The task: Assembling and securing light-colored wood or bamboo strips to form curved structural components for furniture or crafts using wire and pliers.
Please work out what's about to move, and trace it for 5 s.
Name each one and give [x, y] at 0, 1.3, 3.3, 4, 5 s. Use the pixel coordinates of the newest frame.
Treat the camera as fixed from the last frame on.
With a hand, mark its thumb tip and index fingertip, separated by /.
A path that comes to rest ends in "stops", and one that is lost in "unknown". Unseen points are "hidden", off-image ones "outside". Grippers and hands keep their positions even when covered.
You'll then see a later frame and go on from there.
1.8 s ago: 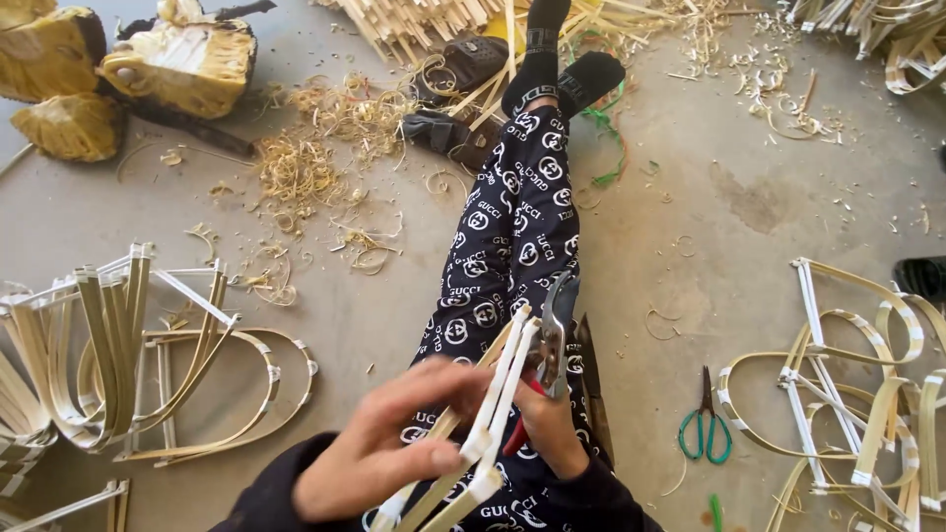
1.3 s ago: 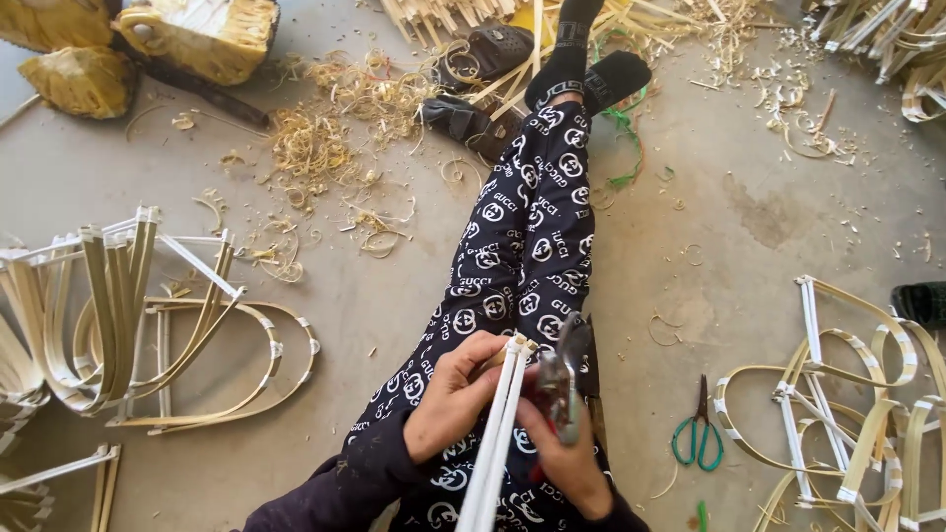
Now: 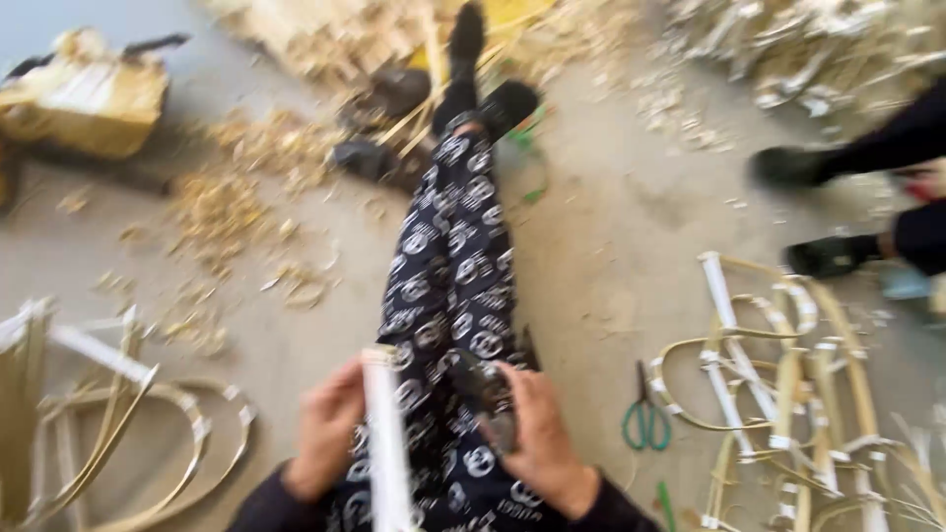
red-handled pruning shears: [485, 396] [504, 411] [504, 411] [444, 451] [571, 419]
D-shaped bamboo frame with white crossbar: [387, 443] [584, 395] hidden hidden hidden
D-shaped bamboo frame with white crossbar: [133, 455] [133, 455] [470, 354] [475, 485] [427, 499]
left hand: [365, 387]/[375, 362] [482, 474]/[507, 460] [359, 468]/[397, 469] [477, 406]/[494, 382] [435, 436]/[452, 418]
right hand: [482, 423]/[496, 366] [565, 373]/[552, 355] [504, 424]/[465, 407] [471, 423]/[471, 401] [536, 418]/[548, 372]

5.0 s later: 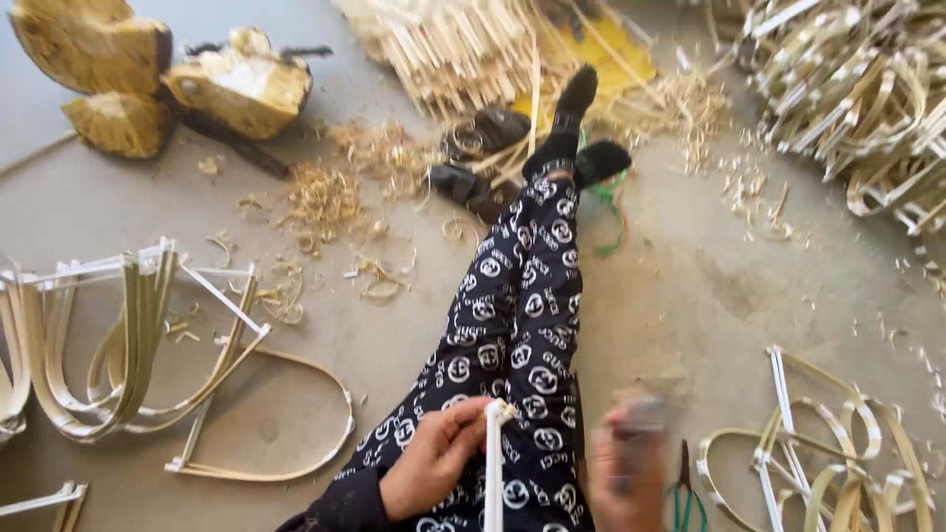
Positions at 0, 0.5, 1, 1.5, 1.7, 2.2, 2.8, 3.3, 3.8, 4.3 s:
red-handled pruning shears: [639, 436] [533, 427] [536, 445] [569, 385] [584, 372] [549, 371] [558, 419] [543, 447] [535, 448] [525, 435]
D-shaped bamboo frame with white crossbar: [494, 470] [496, 488] [493, 491] [449, 407] [455, 352] [540, 470] [521, 477] [504, 483] [504, 487] [487, 486]
left hand: [488, 423]/[507, 411] [485, 421]/[502, 402] [489, 439]/[512, 425] [389, 347]/[399, 310] [414, 422]/[414, 355] [531, 392]/[543, 364] [505, 414]/[522, 399] [495, 429]/[512, 405] [492, 435]/[513, 412] [476, 424]/[497, 398]
right hand: [586, 433]/[607, 391] [540, 463]/[539, 400] [536, 454]/[535, 410] [543, 401]/[547, 388] [541, 402]/[539, 363] [515, 406]/[509, 387] [594, 432]/[603, 393] [546, 474]/[557, 410] [545, 471]/[548, 401] [523, 437]/[525, 406]

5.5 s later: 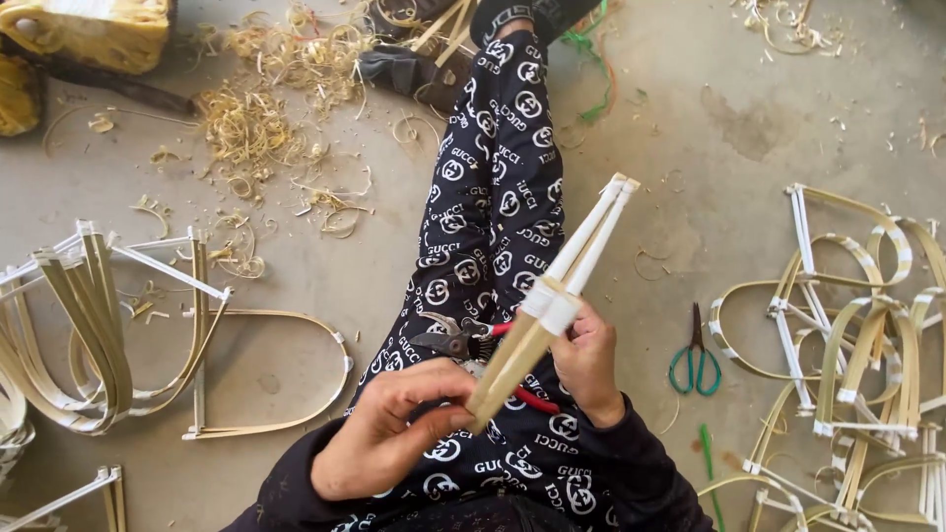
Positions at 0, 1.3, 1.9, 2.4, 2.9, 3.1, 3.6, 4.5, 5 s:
D-shaped bamboo frame with white crossbar: [544, 310] [552, 299] [518, 266] [513, 260] [532, 279] [537, 296] [525, 267] [402, 263] [405, 225]
wooden-handled knife: hidden [643, 408] [585, 383] [681, 418] [679, 432] [668, 417] [520, 450] [501, 446] [615, 401]
left hand: [467, 419]/[485, 404] [456, 379]/[479, 344] [438, 349]/[457, 315] [436, 332]/[442, 301] [425, 371]/[448, 334] [435, 387]/[466, 350] [415, 380]/[445, 352] [266, 320]/[312, 328] [355, 296]/[385, 275]
right hand: [544, 314]/[538, 292] [533, 361]/[528, 309] [538, 337]/[526, 295] [509, 354]/[488, 296] [530, 364]/[521, 298] [519, 364]/[517, 326] [504, 446]/[457, 422] [477, 438]/[457, 365] [614, 332]/[636, 273]

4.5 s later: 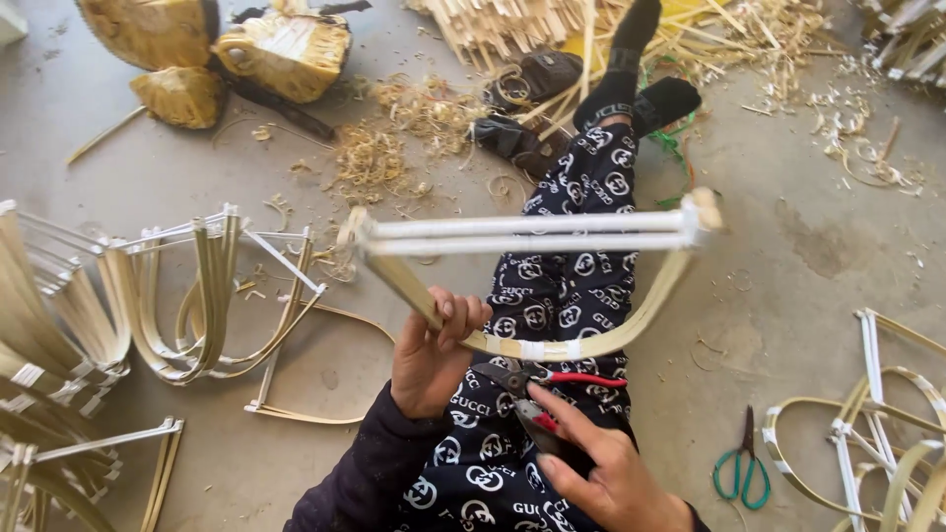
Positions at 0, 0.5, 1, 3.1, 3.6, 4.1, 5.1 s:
D-shaped bamboo frame with white crossbar: [529, 281] [531, 253] [559, 301] hidden hidden hidden hidden
D-shaped bamboo frame with white crossbar: [328, 365] [328, 365] [328, 365] hidden hidden [544, 354] [547, 361]
wooden-handled knife: [591, 461] [695, 458] [637, 353] [671, 434] [671, 434] [671, 434] hidden
left hand: [411, 301]/[442, 318] [476, 302]/[501, 292] [523, 369]/[541, 335] unknown
right hand: [551, 461]/[545, 387] [697, 395]/[726, 345] [621, 327]/[645, 283] [668, 413]/[667, 392] [586, 409]/[570, 398] [591, 406]/[578, 390] [587, 449]/[599, 422]

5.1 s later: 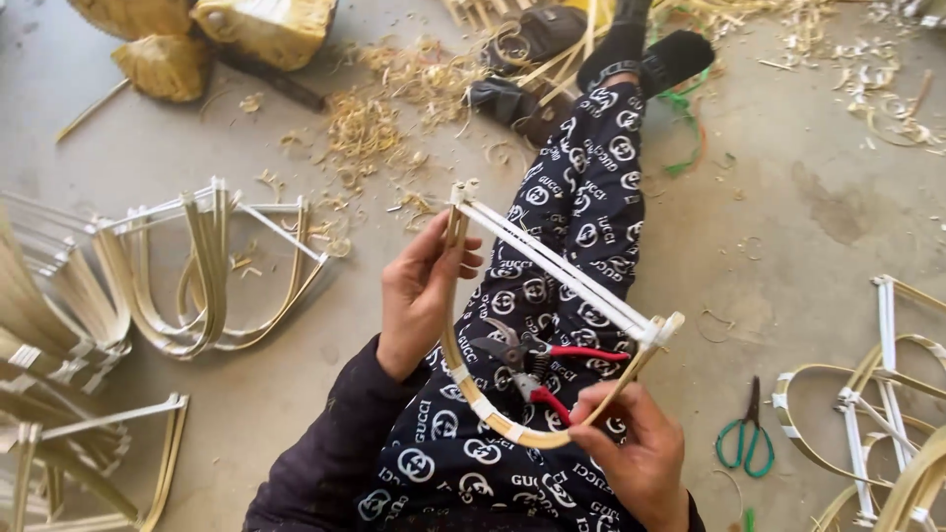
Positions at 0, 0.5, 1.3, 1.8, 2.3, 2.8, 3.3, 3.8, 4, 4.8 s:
red-handled pruning shears: [532, 366] [532, 366] [614, 376] [666, 401] [670, 453] [612, 443] [599, 427] [586, 404] [560, 403] [613, 354]
D-shaped bamboo frame with white crossbar: [544, 332] [500, 392] [479, 448] [496, 450] [506, 456] [509, 457] [509, 453] [499, 452] [504, 454] [472, 431]
left hand: [459, 251]/[458, 208] [495, 281]/[505, 254] [500, 387]/[522, 371] [512, 388]/[533, 379] [527, 399]/[550, 391] [524, 396]/[547, 390] [529, 399]/[551, 391] [514, 382]/[534, 361] [515, 385]/[539, 370] [466, 321]/[484, 293]
right hand: [577, 424]/[590, 397] [477, 516]/[489, 487] [590, 387]/[609, 334] [618, 414]/[632, 360] [600, 447]/[603, 408] [577, 449]/[573, 414] [579, 436]/[579, 402] [577, 417]/[591, 363] [570, 429]/[576, 363] [583, 357]/[591, 356]

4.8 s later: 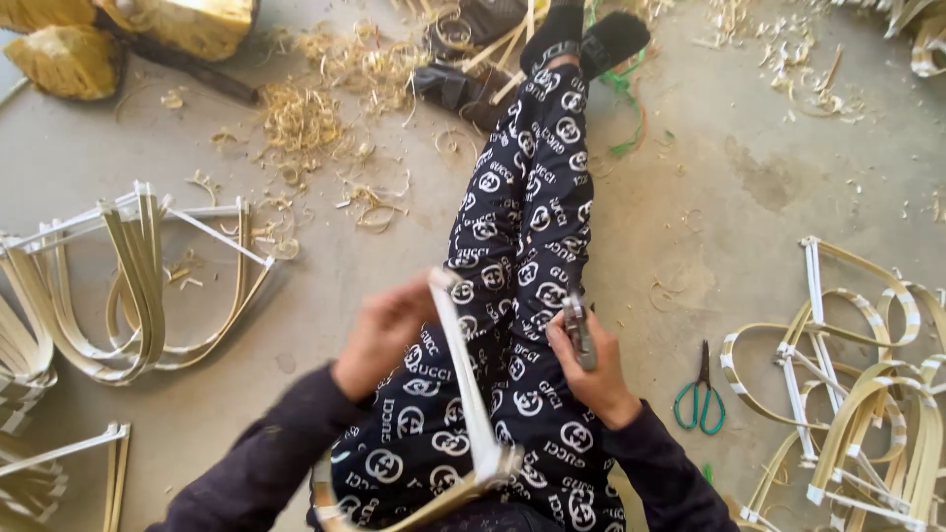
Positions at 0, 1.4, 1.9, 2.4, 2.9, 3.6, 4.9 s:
red-handled pruning shears: [578, 328] [622, 357] [501, 333] [505, 330] [505, 330] [526, 374] [491, 338]
D-shaped bamboo frame with white crossbar: [443, 421] [508, 432] [505, 449] [514, 492] [480, 450] [461, 437] [342, 223]
left hand: [428, 310]/[444, 279] [495, 361]/[514, 356] [499, 383]/[512, 386] [512, 440]/[515, 442] [484, 384]/[501, 366] [464, 358]/[486, 341] [287, 251]/[250, 191]
right hand: [549, 334]/[557, 332] [602, 346]/[621, 305] [526, 358]/[525, 309] [525, 439]/[539, 457] [530, 373]/[531, 353] [549, 394]/[533, 337] unknown

